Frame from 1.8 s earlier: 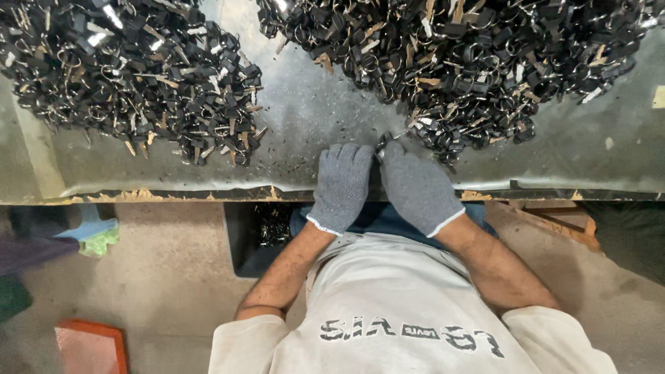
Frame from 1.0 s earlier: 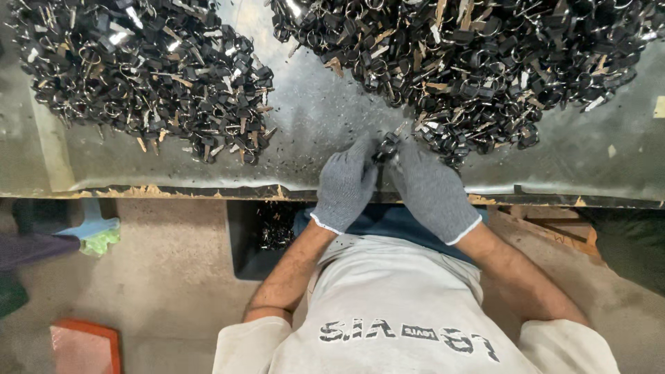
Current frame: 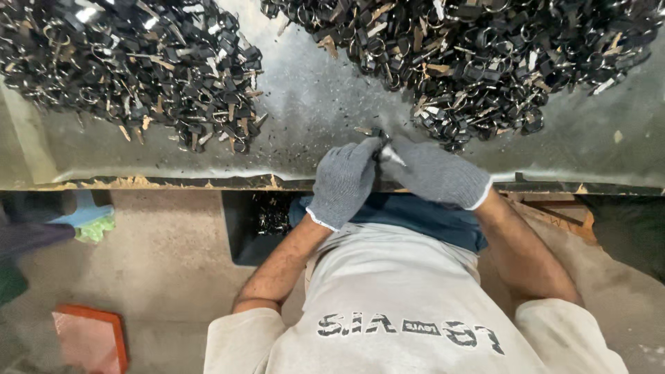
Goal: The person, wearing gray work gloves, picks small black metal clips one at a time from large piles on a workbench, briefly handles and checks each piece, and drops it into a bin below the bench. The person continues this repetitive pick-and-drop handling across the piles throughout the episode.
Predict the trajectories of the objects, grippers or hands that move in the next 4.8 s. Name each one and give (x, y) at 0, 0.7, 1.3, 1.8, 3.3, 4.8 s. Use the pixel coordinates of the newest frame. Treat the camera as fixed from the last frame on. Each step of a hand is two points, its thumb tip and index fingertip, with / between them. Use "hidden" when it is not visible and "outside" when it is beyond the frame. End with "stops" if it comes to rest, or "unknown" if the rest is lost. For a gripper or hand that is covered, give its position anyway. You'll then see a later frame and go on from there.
black-headed keys on a ring: (378, 138) (382, 140) (339, 150) hidden hidden hidden
black-headed keys on a ring: hidden hidden hidden hidden (385, 127) (379, 141)
left hand: (370, 163)/(376, 140) (368, 167)/(376, 144) (344, 144)/(343, 130) (356, 115)/(360, 88) (369, 153)/(372, 138) (367, 149)/(362, 137)
right hand: (376, 169)/(387, 153) (388, 168)/(396, 155) (391, 165)/(401, 143) (395, 164)/(407, 137) (395, 153)/(399, 147) (388, 166)/(400, 148)

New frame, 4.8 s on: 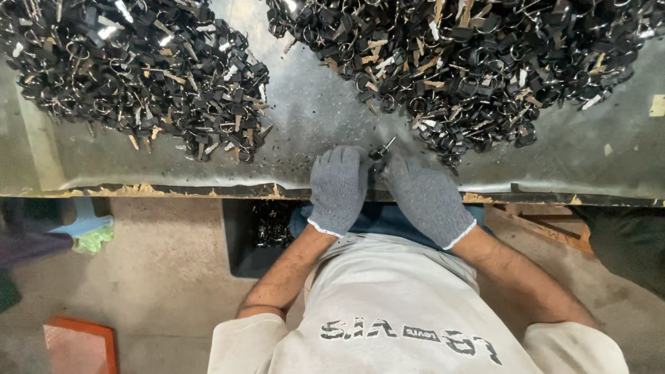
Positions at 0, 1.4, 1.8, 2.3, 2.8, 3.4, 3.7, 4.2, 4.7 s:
small metal trimming tool: (380, 168) hidden (398, 168) (390, 168) (392, 151) (394, 155) (395, 156) (397, 159) (387, 165)
black-headed keys on a ring: (378, 154) (383, 155) (377, 162) (369, 143) (370, 143) (380, 135) (380, 147) (379, 157) (378, 159)
left hand: (367, 161)/(362, 149) (368, 175)/(373, 148) (361, 166)/(345, 129) (370, 158)/(362, 144) (367, 162)/(367, 149) (368, 168)/(377, 144) (368, 165)/(363, 157) (370, 170)/(363, 165) (373, 171)/(367, 168)
right hand: (388, 178)/(399, 161) (391, 180)/(405, 168) (393, 179)/(399, 154) (391, 178)/(398, 149) (382, 169)/(391, 150) (383, 171)/(389, 147) (390, 169)/(400, 151) (408, 170)/(413, 166) (392, 164)/(403, 153)

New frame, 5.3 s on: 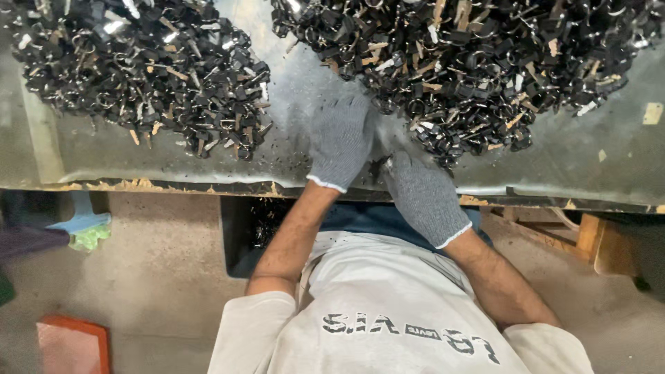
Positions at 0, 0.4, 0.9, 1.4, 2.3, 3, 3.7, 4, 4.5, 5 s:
black-headed keys on a ring: hidden (372, 103) (371, 137) (374, 143) (373, 143) (383, 150) (371, 139) (372, 137) (372, 140) (377, 143)
left hand: (372, 111)/(367, 102) (378, 106)/(374, 95) (367, 156)/(365, 138) (364, 163)/(362, 155) (366, 169)/(358, 169) (372, 156)/(378, 138) (362, 162)/(364, 151) (366, 158)/(364, 151) (363, 161)/(363, 143) (366, 166)/(369, 148)
right hand: (383, 176)/(395, 156) (388, 178)/(397, 150) (394, 178)/(405, 150) (386, 162)/(394, 150) (384, 176)/(393, 155) (394, 170)/(411, 165) (386, 156)/(395, 155) (393, 163)/(397, 157) (385, 166)/(384, 125) (389, 164)/(392, 133)

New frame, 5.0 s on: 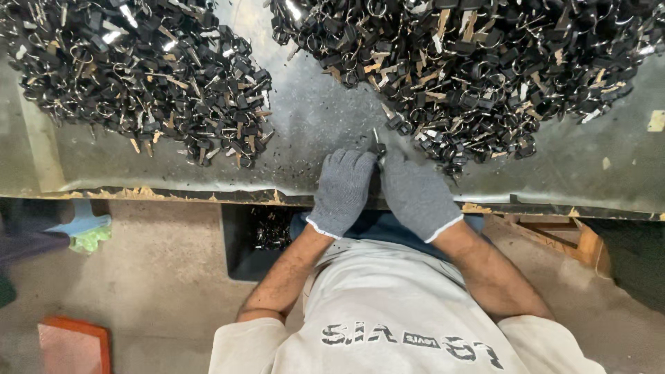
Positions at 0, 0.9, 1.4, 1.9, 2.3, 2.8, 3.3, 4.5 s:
small metal trimming tool: hidden hidden (393, 150) (384, 181) (381, 179) (378, 176) (382, 176) (386, 153)
black-headed keys on a ring: (379, 150) (372, 149) (373, 146) (375, 166) (377, 155) (373, 156) (312, 162) hidden
black-headed keys on a ring: (398, 124) (398, 124) (398, 124) (398, 124) (398, 124) (398, 124) (398, 124) (376, 146)
left hand: (368, 172)/(372, 155) (362, 175)/(368, 153) (366, 169)/(365, 151) (370, 180)/(361, 181) (371, 181)/(360, 182) (370, 184)/(362, 185) (320, 141)/(318, 141) (363, 167)/(361, 140)
right hand: (391, 170)/(394, 140) (385, 177)/(388, 169) (387, 162)/(403, 142) (398, 175)/(408, 171) (395, 174)/(409, 163) (376, 189)/(385, 179) (382, 185)/(391, 156) (384, 164)/(394, 156)

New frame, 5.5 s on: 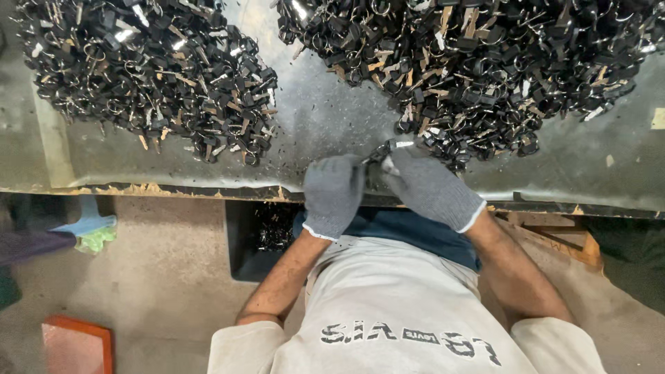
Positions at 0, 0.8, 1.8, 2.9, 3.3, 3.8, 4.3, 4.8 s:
black-headed keys on a ring: (380, 153) (382, 147) (370, 142) (383, 141) (376, 140) (377, 141) (374, 139) (382, 149)
left hand: (358, 164)/(352, 160) (383, 163)/(387, 150) (363, 159)/(363, 149) (369, 160)/(371, 149) (367, 160)/(369, 149) (365, 165)/(373, 146) (365, 161)/(366, 143) (363, 170)/(374, 151)
right hand: (383, 179)/(388, 158) (398, 187)/(395, 136) (378, 169)/(383, 139) (392, 164)/(401, 136) (390, 164)/(394, 131) (392, 168)/(398, 159) (383, 166)/(395, 134) (384, 169)/(394, 158)

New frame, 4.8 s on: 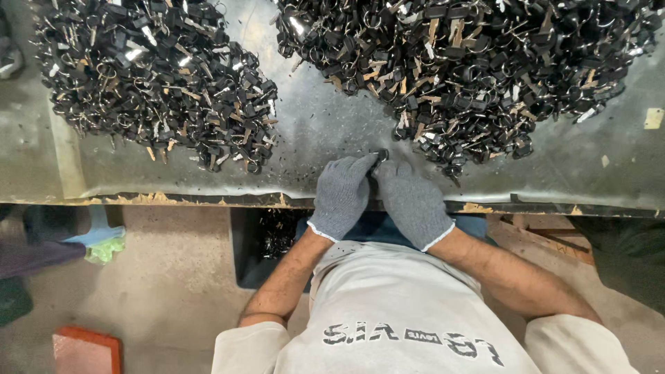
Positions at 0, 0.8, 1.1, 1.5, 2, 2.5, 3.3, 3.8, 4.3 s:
small metal trimming tool: (381, 161) (387, 162) (386, 165) (386, 179) (383, 196) (376, 185) (375, 170) (388, 168) hidden
black-headed keys on a ring: (380, 156) (376, 162) (331, 142) hidden hidden hidden hidden hidden hidden
black-headed keys on a ring: hidden hidden hidden hidden (401, 162) (378, 155) (369, 155) (376, 152) (381, 153)
left hand: (362, 177)/(372, 157) (368, 182)/(370, 162) (334, 158)/(335, 144) (395, 137)/(395, 133) (395, 170)/(395, 155) (370, 165)/(372, 149) (364, 170)/(366, 160) (363, 167)/(364, 151) (367, 174)/(370, 160)
right hand: (382, 175)/(392, 164) (384, 180)/(384, 148) (385, 180)/(390, 147) (395, 192)/(400, 172) (389, 204)/(392, 192) (389, 200)/(393, 185) (389, 171)/(395, 160) (384, 178)/(392, 152) (396, 171)/(402, 161)

